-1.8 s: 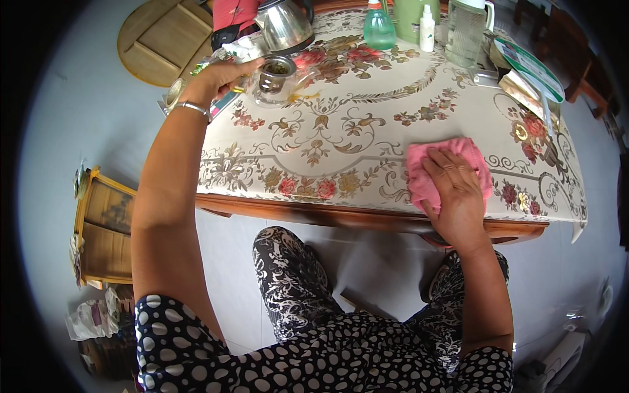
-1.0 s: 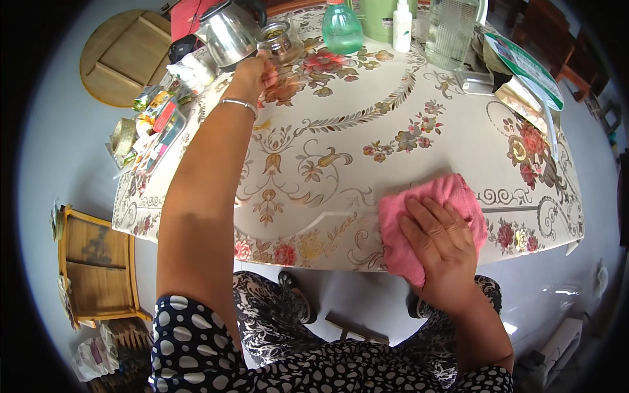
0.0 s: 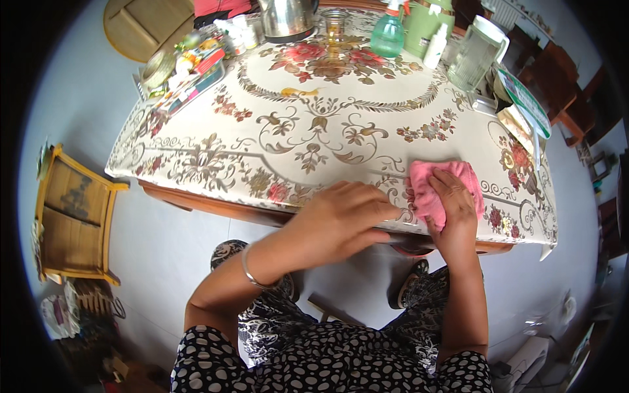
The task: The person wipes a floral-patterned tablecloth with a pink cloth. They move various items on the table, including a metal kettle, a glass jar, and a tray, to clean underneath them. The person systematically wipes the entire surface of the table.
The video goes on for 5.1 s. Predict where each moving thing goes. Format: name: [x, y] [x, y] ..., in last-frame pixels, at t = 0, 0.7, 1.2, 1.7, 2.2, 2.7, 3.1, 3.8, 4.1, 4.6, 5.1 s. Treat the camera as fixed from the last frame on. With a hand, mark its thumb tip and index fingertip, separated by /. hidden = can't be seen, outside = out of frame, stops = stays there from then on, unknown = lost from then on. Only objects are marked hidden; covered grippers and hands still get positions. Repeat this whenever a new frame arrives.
pink cloth: [444, 192] [354, 88] [298, 80] [317, 132] [311, 70] [327, 129] [345, 83] [352, 121] [348, 75] [231, 132] [360, 84]
left hand: [380, 239]/[398, 211] [362, 225]/[373, 204] [361, 227]/[366, 203] [361, 221]/[370, 200] [366, 226]/[373, 203] [360, 223]/[369, 201] [365, 228]/[370, 207] [367, 229]/[374, 208] [371, 227]/[374, 208] [367, 230]/[371, 212] [365, 228]/[377, 206]
right hand: [428, 215]/[433, 179] [346, 83]/[351, 73] [279, 92]/[278, 71] [317, 156]/[294, 123] [293, 77]/[294, 59] [325, 154]/[303, 119] [332, 93]/[324, 70] [351, 134]/[330, 104] [328, 78]/[328, 59] [228, 154]/[206, 138] [341, 88]/[347, 68]

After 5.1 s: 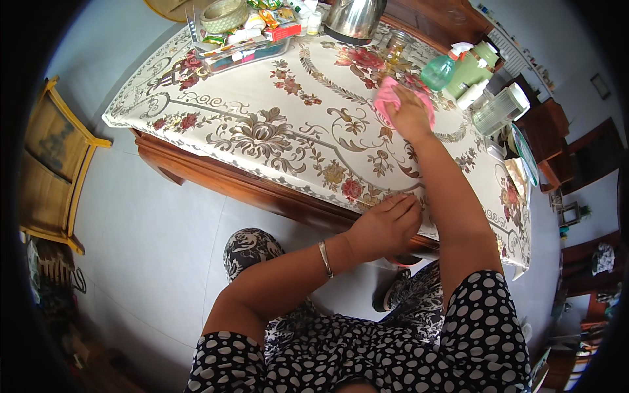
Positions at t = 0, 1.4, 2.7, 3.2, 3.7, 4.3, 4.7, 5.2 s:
pink cloth: [403, 104] [395, 141] [395, 133] [390, 111] [369, 87] [369, 84] [360, 57] [323, 66]
left hand: [403, 232]/[418, 215] [400, 249]/[412, 233] [403, 257]/[413, 244] [405, 258]/[414, 245] [408, 252]/[417, 235] [401, 257]/[413, 236] [401, 252]/[409, 230] [402, 246]/[412, 226]
right hand: [387, 103]/[393, 86] [383, 155]/[380, 122] [380, 143]/[379, 116] [372, 121]/[373, 98] [351, 95]/[348, 74] [356, 93]/[353, 71] [339, 51]/[347, 44] [300, 79]/[298, 59]

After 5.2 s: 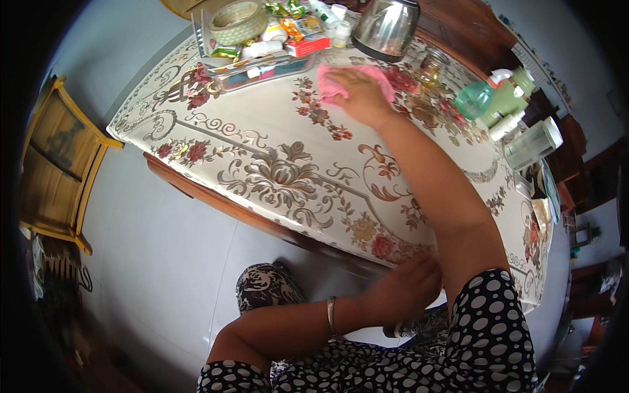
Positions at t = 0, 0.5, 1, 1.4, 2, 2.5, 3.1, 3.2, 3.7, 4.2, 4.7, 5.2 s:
pink cloth: [354, 85] [467, 154] [530, 271] [520, 252] [324, 167] [353, 158] [525, 270] [530, 276] [511, 235] [348, 180] [485, 192] [537, 278]
left hand: [424, 296]/[438, 276] [426, 279]/[442, 270] [426, 288]/[441, 279] [415, 330]/[424, 322] [429, 302]/[443, 281] [418, 294]/[426, 283] [385, 291]/[391, 285] [383, 294]/[383, 289] [394, 311]/[393, 311] [423, 302]/[433, 289] [386, 290]/[399, 284] [382, 298]/[385, 291]
right hand: [328, 98]/[327, 75] [455, 151]/[461, 133] [528, 266]/[535, 259] [511, 243]/[522, 232] [288, 196]/[288, 154] [316, 184]/[322, 143] [519, 267]/[529, 255] [527, 275]/[536, 267] [498, 228]/[508, 214] [306, 208]/[310, 164] [470, 192]/[477, 171] [536, 271]/[542, 266]

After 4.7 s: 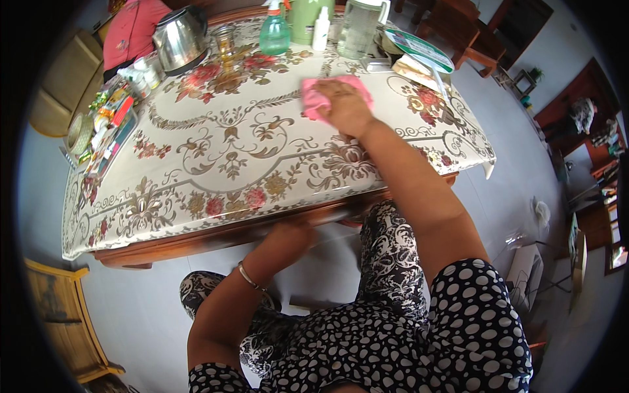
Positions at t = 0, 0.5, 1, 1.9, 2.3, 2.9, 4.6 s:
pink cloth: [335, 97] [478, 137] [454, 156] [165, 202] [278, 183] [459, 153] [219, 192]
left hand: [305, 240]/[313, 228] [307, 249]/[306, 242] [315, 256]/[312, 253] [302, 243]/[305, 232] [307, 235]/[312, 219] [303, 248]/[305, 239] [323, 228]/[326, 211]
right hand: [319, 108]/[315, 87] [470, 131]/[476, 124] [444, 163]/[447, 140] [159, 226]/[142, 210] [274, 209]/[250, 192] [456, 166]/[451, 146] [229, 221]/[194, 205]

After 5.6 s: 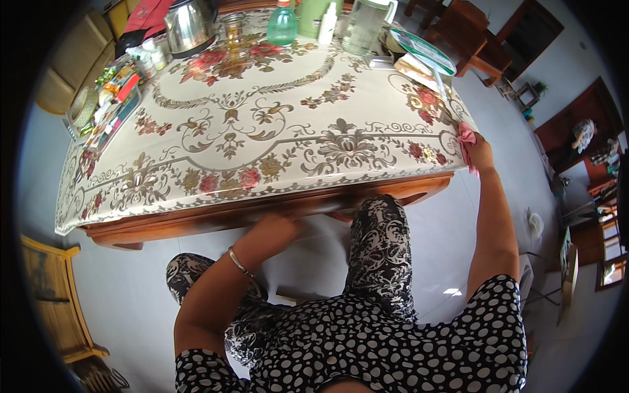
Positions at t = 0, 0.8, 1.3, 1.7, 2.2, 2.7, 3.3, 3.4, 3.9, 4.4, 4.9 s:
pink cloth: [468, 141] [395, 115] [220, 152] [282, 66] [331, 59] [398, 93] [464, 131] [451, 123] [396, 87] [341, 71] [308, 56]
left hand: [293, 239]/[296, 226] [302, 244]/[301, 241] [295, 238]/[291, 230] [300, 244]/[298, 235] [298, 240]/[300, 231] [295, 238]/[296, 228] [298, 247]/[296, 236] [299, 249]/[297, 240] [303, 245]/[303, 245] [307, 250]/[308, 248] [302, 241]/[300, 234]
right hand: [464, 138]/[469, 131] [371, 117]/[376, 103] [224, 181]/[196, 157] [273, 77]/[276, 63] [321, 64]/[328, 54] [388, 101]/[393, 85] [453, 128]/[462, 121] [440, 121]/[448, 112] [379, 88]/[388, 76] [319, 74]/[331, 65] [298, 61]/[302, 56]

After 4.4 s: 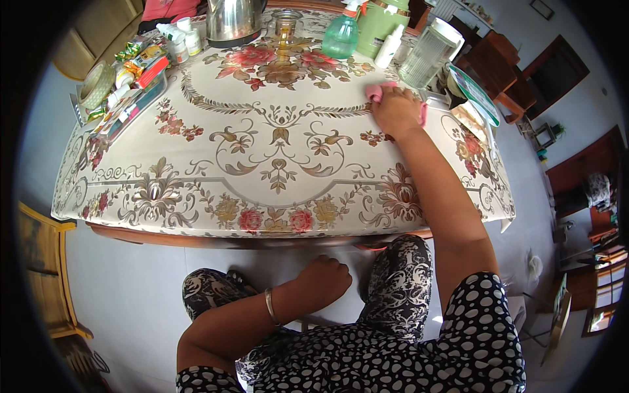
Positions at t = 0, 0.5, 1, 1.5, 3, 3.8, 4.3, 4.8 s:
pink cloth: [395, 101] [362, 77] [415, 121] [495, 188] [182, 166] [495, 185] [398, 154] [269, 154]
left hand: [335, 285]/[335, 283] [330, 276]/[329, 268] [329, 270]/[325, 266] [320, 270]/[321, 261] [342, 264]/[351, 241] [317, 276]/[317, 266] [329, 276]/[329, 271] [321, 266]/[332, 243]
right hand: [373, 100]/[384, 92] [353, 81]/[355, 74] [410, 134]/[413, 112] [487, 189]/[495, 179] [171, 198]/[157, 173] [487, 183]/[494, 176] [385, 163]/[383, 142] [259, 181]/[245, 153]

